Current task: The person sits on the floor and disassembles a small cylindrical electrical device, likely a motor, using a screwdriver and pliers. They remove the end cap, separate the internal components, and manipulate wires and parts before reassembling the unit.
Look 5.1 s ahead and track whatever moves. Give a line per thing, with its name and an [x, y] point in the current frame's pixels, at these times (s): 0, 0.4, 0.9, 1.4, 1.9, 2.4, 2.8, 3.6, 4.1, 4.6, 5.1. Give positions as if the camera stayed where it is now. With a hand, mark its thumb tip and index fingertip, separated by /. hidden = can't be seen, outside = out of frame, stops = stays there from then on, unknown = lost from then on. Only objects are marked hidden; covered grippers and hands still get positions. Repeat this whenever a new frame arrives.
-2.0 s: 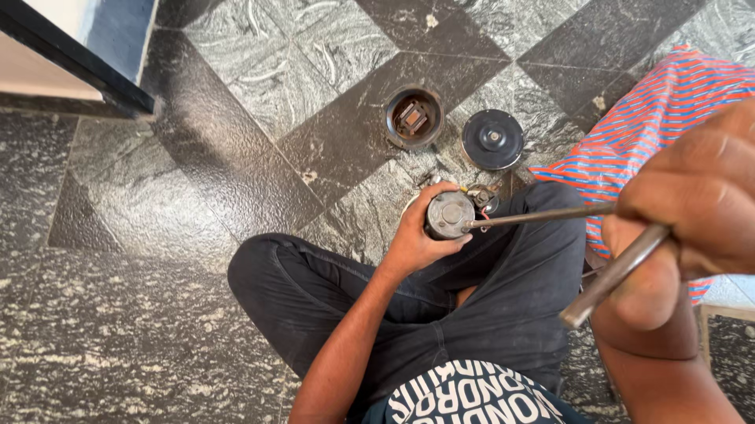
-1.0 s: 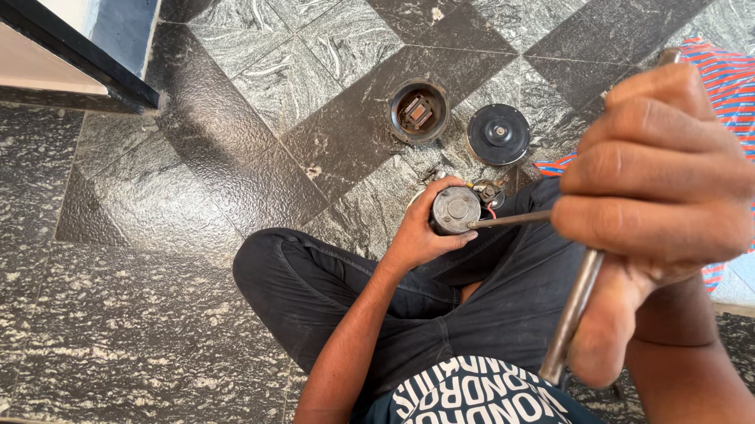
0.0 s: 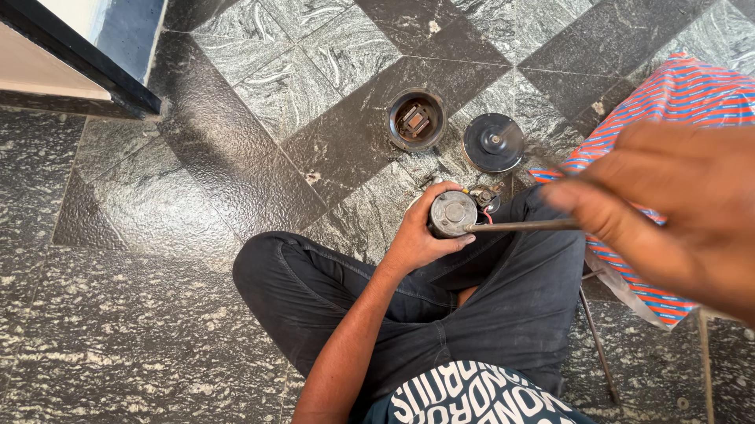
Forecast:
black and silver starter motor: [455, 214] [456, 214] [454, 214] [454, 214] [452, 216] [452, 216] [454, 215] [431, 221] [362, 235] [377, 240] [378, 233]
metal T-handle wrench: [545, 225] [508, 216] [534, 225] [511, 221] [514, 231] [517, 220] [520, 214] [690, 242] [605, 186] [600, 236] [593, 228]
black solenoid with red wire: [484, 199] [486, 200] [483, 199] [483, 197] [483, 201] [483, 201] [486, 201] [471, 211] [362, 183] [379, 189] [379, 186]
left hand: [472, 243]/[460, 187] [473, 242]/[460, 186] [471, 242]/[459, 188] [472, 243]/[458, 188] [469, 244]/[457, 189] [470, 242]/[456, 190] [471, 239]/[458, 189] [458, 242]/[437, 195] [319, 211]/[332, 184] [332, 214]/[346, 184] [333, 209]/[345, 181]
right hand: [569, 210]/[576, 197] [672, 121]/[599, 202] [574, 222]/[564, 216] [599, 220]/[588, 195] [736, 266]/[611, 238] [669, 217]/[655, 195] [621, 206]/[651, 179] [737, 163]/[720, 163] [611, 183]/[604, 175] [591, 177]/[595, 167] [458, 252]/[464, 237]

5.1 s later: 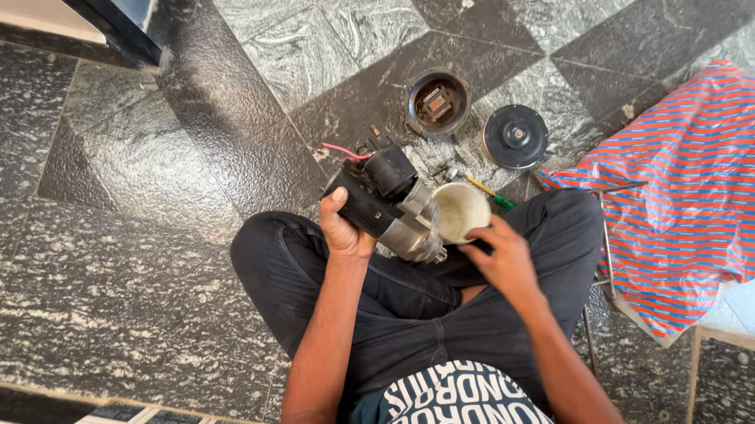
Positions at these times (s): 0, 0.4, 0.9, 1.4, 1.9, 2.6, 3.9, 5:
black and silver starter motor: [385, 220] [402, 223] [417, 236] [415, 238] [409, 226] [420, 221] [405, 209] [416, 203]
small white and blue plastic bucket: [459, 213] [617, 86] [586, 103] stops
black solenoid with red wire: [390, 171] [412, 178] [433, 195] [442, 207] [445, 211] [443, 215] [413, 191] [420, 185]
left hand: [340, 190]/[355, 161] [365, 193]/[379, 166] [391, 202]/[397, 182] [406, 204]/[408, 186] [434, 184]/[423, 185] [448, 188]/[423, 185] [426, 210]/[407, 181] [428, 202]/[423, 172]
right hand: [462, 247]/[471, 231] [603, 111]/[620, 109] [578, 115]/[596, 101] [482, 197]/[476, 182] [434, 214]/[431, 208] [434, 209]/[423, 211] [593, 256]/[594, 253] [637, 243]/[647, 229]

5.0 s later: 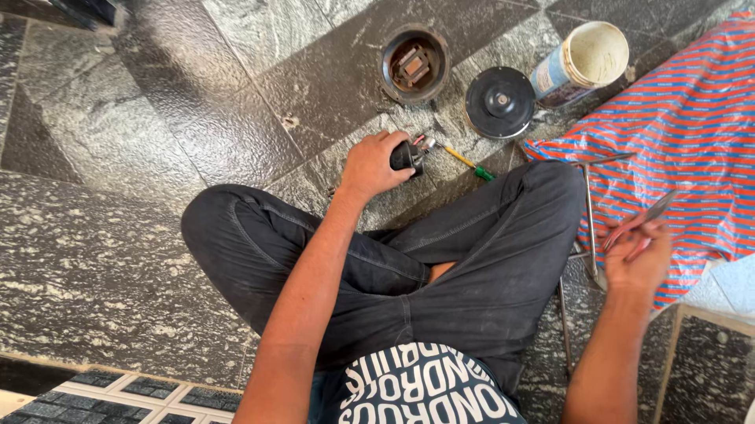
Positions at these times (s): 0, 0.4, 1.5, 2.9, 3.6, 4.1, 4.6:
black and silver starter motor: [398, 174] [403, 170] [410, 171] [383, 185] [378, 186] [375, 187] [374, 195]
pink-handled pliers: [638, 224] [446, 184] [436, 181] [421, 180] [418, 177] stops
black solenoid with red wire: [402, 155] [400, 149] [414, 155] [406, 151] [401, 149] [397, 150] [384, 154]
right hand: [626, 218]/[639, 203] [438, 204]/[444, 195] [423, 199]/[429, 188] [406, 199]/[411, 194] [404, 194]/[412, 190] [403, 193]/[412, 189] [407, 199]/[413, 182]

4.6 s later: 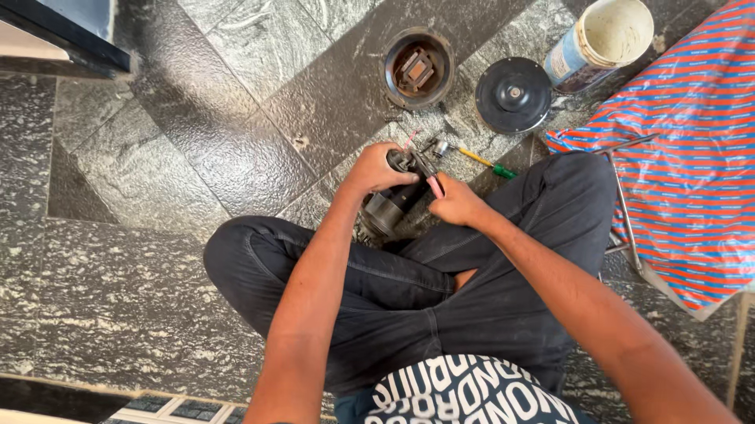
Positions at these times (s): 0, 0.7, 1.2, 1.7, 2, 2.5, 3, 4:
black and silver starter motor: [393, 203] [404, 205] [412, 204] [413, 203] [414, 202] [414, 201] [411, 200] [404, 202]
pink-handled pliers: [431, 180] [445, 173] [449, 173] [449, 172] [447, 166] [460, 154] [487, 139] [490, 145]
black solenoid with red wire: [399, 160] [410, 160] [419, 158] [420, 159] [422, 159] [419, 159] [417, 161] [408, 163]
right hand: [426, 203]/[432, 185] [445, 193]/[455, 191] [455, 181]/[460, 180] [459, 194]/[471, 199] [463, 187]/[470, 194] [470, 165]/[464, 163] [483, 146]/[501, 134] [413, 150]/[414, 150]

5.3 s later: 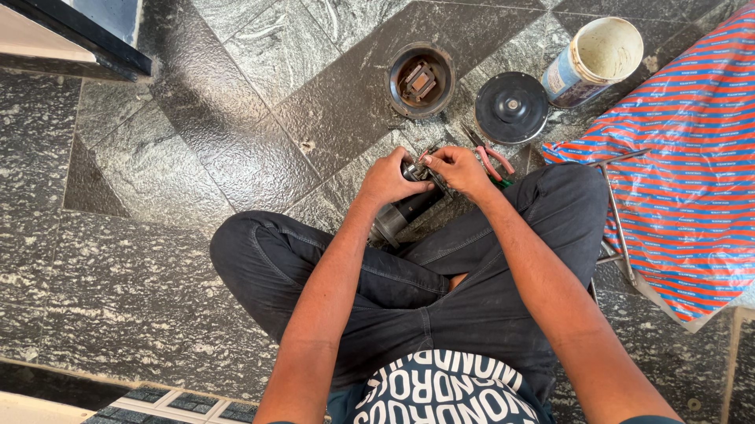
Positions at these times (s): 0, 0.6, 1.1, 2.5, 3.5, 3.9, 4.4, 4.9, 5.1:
black solenoid with red wire: [414, 171] [414, 170] [413, 170] [413, 170] [410, 172] [394, 158] [375, 150] stops
left hand: [437, 189]/[411, 162] [435, 189]/[411, 160] [434, 191]/[411, 162] [431, 191]/[413, 161] [426, 198]/[415, 152] [417, 167]/[401, 142] [399, 148]/[373, 131] [387, 160]/[368, 130] [392, 158]/[368, 132]
right hand: [421, 157]/[421, 160] [421, 157]/[417, 155] [423, 160]/[417, 154] [438, 160]/[443, 152] [419, 178]/[414, 163] [415, 180]/[416, 164] [409, 192]/[409, 164] [416, 198]/[413, 170] [417, 198]/[415, 170]

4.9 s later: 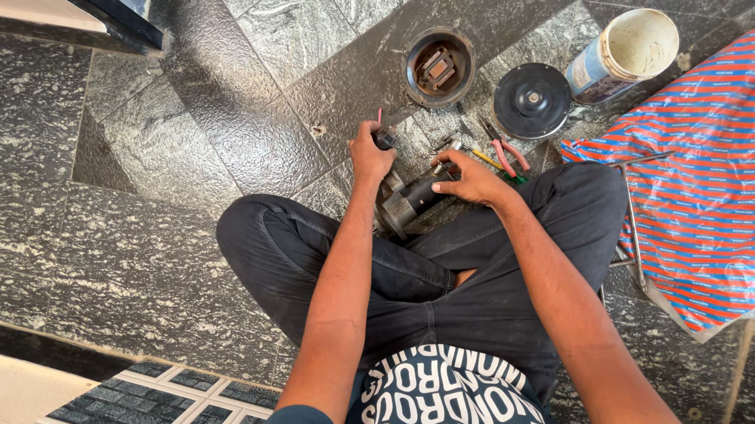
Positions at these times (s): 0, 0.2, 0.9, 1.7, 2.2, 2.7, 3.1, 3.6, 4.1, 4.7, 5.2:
black and silver starter motor: [414, 198] [415, 197] [437, 184] [458, 157] [458, 165] [439, 162] [449, 164] [451, 154] [449, 160] [455, 161] [458, 164]
left hand: [398, 148]/[380, 117] [403, 147]/[381, 118] [428, 198]/[412, 171] [458, 186]/[430, 173] [454, 192]/[427, 153] [457, 179]/[424, 140] [461, 185]/[433, 136] [463, 181]/[434, 128] [460, 182]/[431, 138] [463, 182]/[437, 141] [467, 184]/[443, 142]
right hand: [425, 189]/[424, 160] [426, 189]/[426, 161] [449, 182]/[453, 151] [469, 167]/[466, 125] [477, 180]/[458, 143] [472, 169]/[472, 148] [479, 164]/[466, 153] [483, 163]/[470, 150] [483, 156]/[472, 140] [487, 156]/[477, 141] [484, 157]/[471, 150]

